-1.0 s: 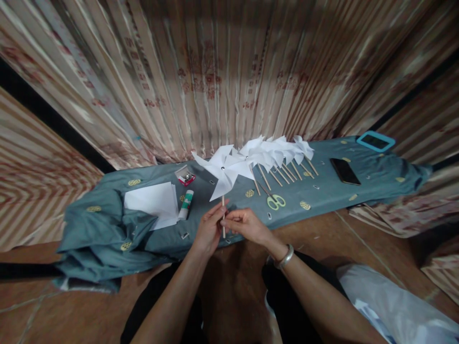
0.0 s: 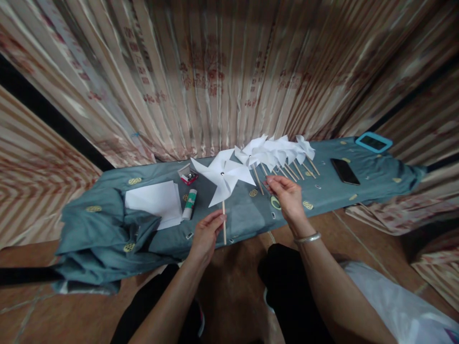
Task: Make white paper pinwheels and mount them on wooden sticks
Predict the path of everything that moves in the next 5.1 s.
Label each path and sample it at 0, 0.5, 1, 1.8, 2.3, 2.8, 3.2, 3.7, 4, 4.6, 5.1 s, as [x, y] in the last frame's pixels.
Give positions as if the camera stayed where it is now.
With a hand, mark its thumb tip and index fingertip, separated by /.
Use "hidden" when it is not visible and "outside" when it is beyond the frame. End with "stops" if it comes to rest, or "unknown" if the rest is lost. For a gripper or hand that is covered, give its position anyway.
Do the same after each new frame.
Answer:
white paper pinwheel on wooden stick: [222, 178] [231, 181] [230, 181] [226, 180] [228, 180] [234, 182] [235, 183] [234, 184] [232, 183] stops
left hand: [228, 215]/[224, 212] [234, 218]/[230, 214] [235, 216]/[230, 213] [235, 216]/[230, 212] [236, 216]/[230, 212] [240, 219]/[235, 215] [241, 219]/[236, 215] [240, 219]/[235, 215] stops
right hand: [265, 179]/[265, 180] [258, 179]/[259, 175] [255, 186]/[257, 180] unknown

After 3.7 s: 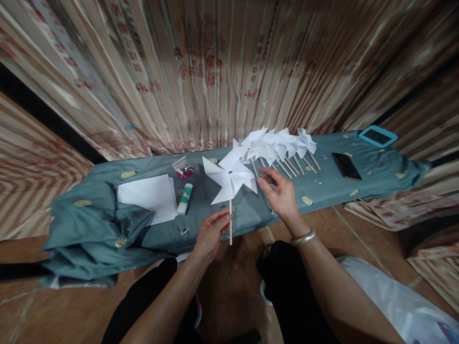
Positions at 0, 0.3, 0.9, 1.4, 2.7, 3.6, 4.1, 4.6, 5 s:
white paper pinwheel on wooden stick: [230, 178] [228, 177] [225, 175] [224, 176] [223, 175] [227, 177] [225, 174] [227, 172] [226, 170]
right hand: [257, 179]/[256, 172] [252, 182]/[252, 173] [244, 187]/[245, 183] [238, 191]/[241, 187] [242, 186]/[243, 191] [258, 174]/[257, 172] [254, 175]/[254, 178] [253, 178]/[251, 182] [245, 185]/[245, 190]

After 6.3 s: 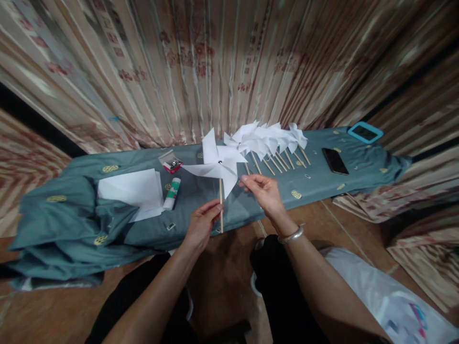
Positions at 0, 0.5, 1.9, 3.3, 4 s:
white paper pinwheel on wooden stick: [220, 166] [223, 168] [230, 171] [225, 169] [226, 169]
right hand: [240, 177]/[241, 185] [233, 184]/[235, 187] [254, 171]/[252, 165] [236, 182]/[240, 181] [226, 188]/[232, 189]

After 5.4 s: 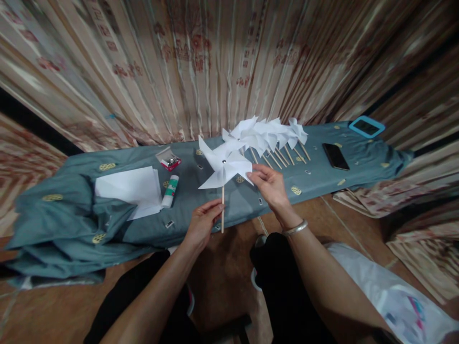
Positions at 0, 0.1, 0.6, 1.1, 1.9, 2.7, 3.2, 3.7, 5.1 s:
right hand: [246, 174]/[247, 168] [244, 176]/[245, 170] [236, 177]/[239, 182] [234, 179]/[237, 185] [221, 185]/[226, 196] [254, 168]/[253, 165] [246, 171]/[247, 169] [241, 176]/[242, 171] [226, 184]/[230, 181]

